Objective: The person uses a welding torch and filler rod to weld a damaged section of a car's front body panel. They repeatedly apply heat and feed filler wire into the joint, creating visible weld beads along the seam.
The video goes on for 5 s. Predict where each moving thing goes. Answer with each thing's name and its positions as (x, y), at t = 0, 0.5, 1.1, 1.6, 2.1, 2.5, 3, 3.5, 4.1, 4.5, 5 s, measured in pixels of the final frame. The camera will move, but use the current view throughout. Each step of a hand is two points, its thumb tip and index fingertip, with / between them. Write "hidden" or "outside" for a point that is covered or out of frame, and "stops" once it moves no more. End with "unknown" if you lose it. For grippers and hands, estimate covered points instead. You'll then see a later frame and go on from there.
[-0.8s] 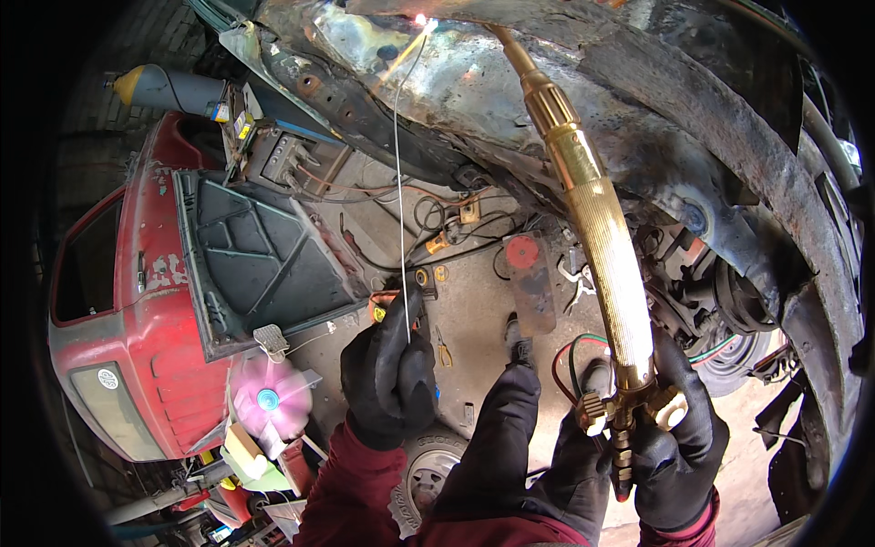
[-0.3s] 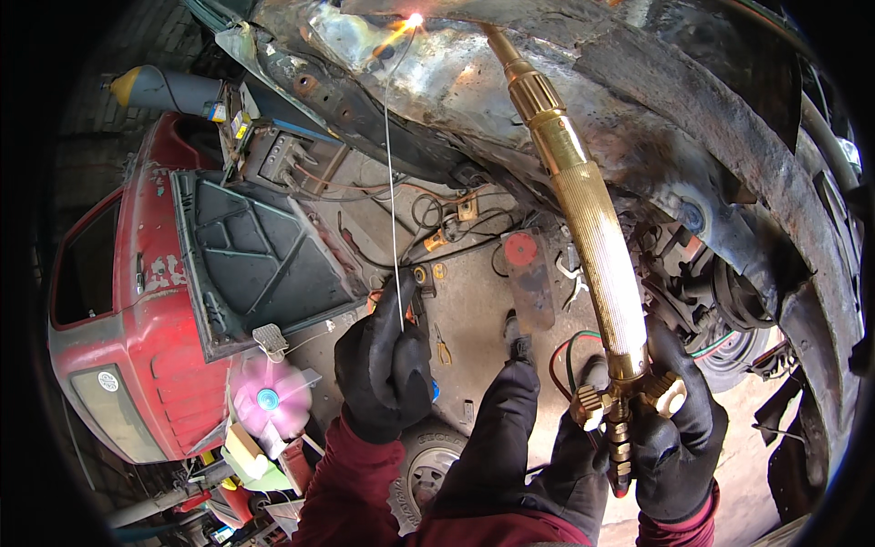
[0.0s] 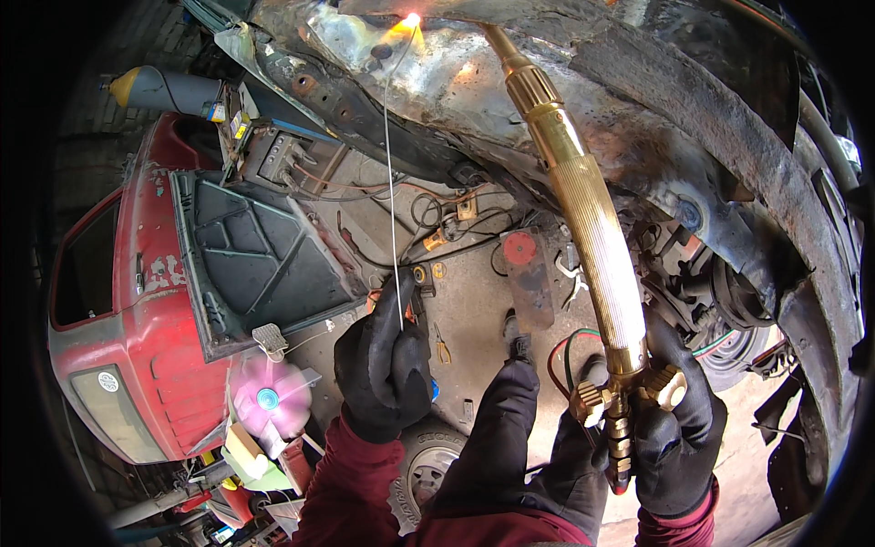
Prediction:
brass welding torch: (593, 230) (592, 229) (585, 235) (596, 238) (594, 234) (594, 233) (593, 240) stops
thin metal filler rod: (390, 178) (388, 176) (391, 177) (395, 179) (397, 180) (392, 178) (394, 179) (520, 227) (452, 239) (434, 220) (434, 219)
left hand: (407, 342)/(394, 272) (401, 337)/(391, 271) (406, 341)/(394, 275) (407, 342)/(397, 277) (405, 340)/(400, 276) (403, 340)/(395, 270) (403, 340)/(396, 275) (517, 414)/(501, 329) (481, 399)/(455, 323) (457, 380)/(437, 306) (456, 377)/(436, 307)
right hand: (645, 421)/(641, 325) (661, 425)/(643, 320) (633, 426)/(644, 324) (639, 428)/(644, 336) (639, 425)/(646, 326) (650, 427)/(646, 323) (633, 428)/(643, 330) (634, 432)/(645, 335) (627, 439)/(641, 337) (634, 429)/(638, 331) (628, 423)/(643, 326)

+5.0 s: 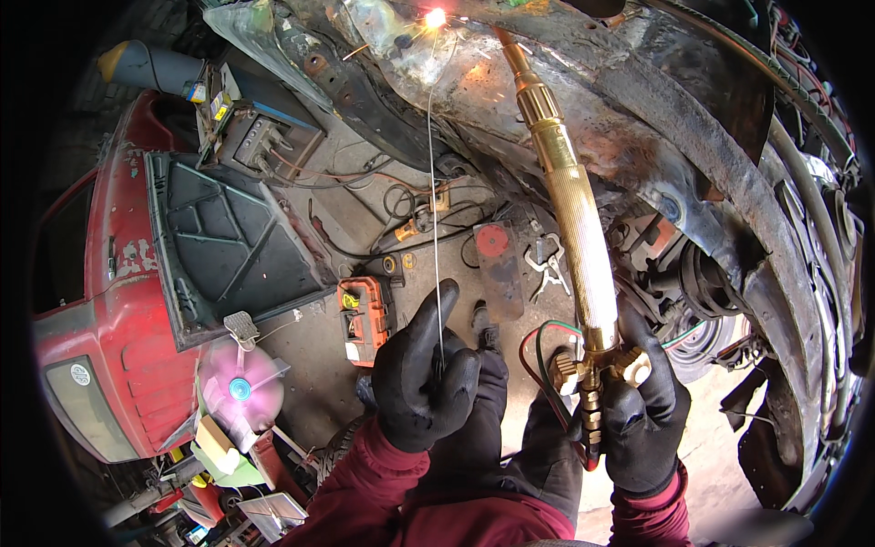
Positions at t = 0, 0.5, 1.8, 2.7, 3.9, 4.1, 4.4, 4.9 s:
brass welding torch: (581, 230) (582, 230) (588, 235) (585, 232) (588, 245) (588, 259) (556, 237) (535, 281)
thin metal filler rod: (435, 202) (435, 200) (419, 171) (421, 166) (437, 202) (439, 228) (406, 252) (394, 202)
left hand: (452, 354)/(433, 286) (446, 351)/(431, 286) (430, 312)/(416, 246) (437, 307)/(415, 243) (441, 354)/(431, 291) (441, 379)/(433, 322) (415, 400)/(409, 347) (349, 338)/(360, 287)
right hand: (620, 385)/(624, 306) (621, 386)/(621, 307) (626, 390)/(619, 324) (624, 392)/(627, 308) (607, 439)/(628, 349) (610, 438)/(620, 361) (569, 397)/(587, 326) (489, 437)/(518, 392)

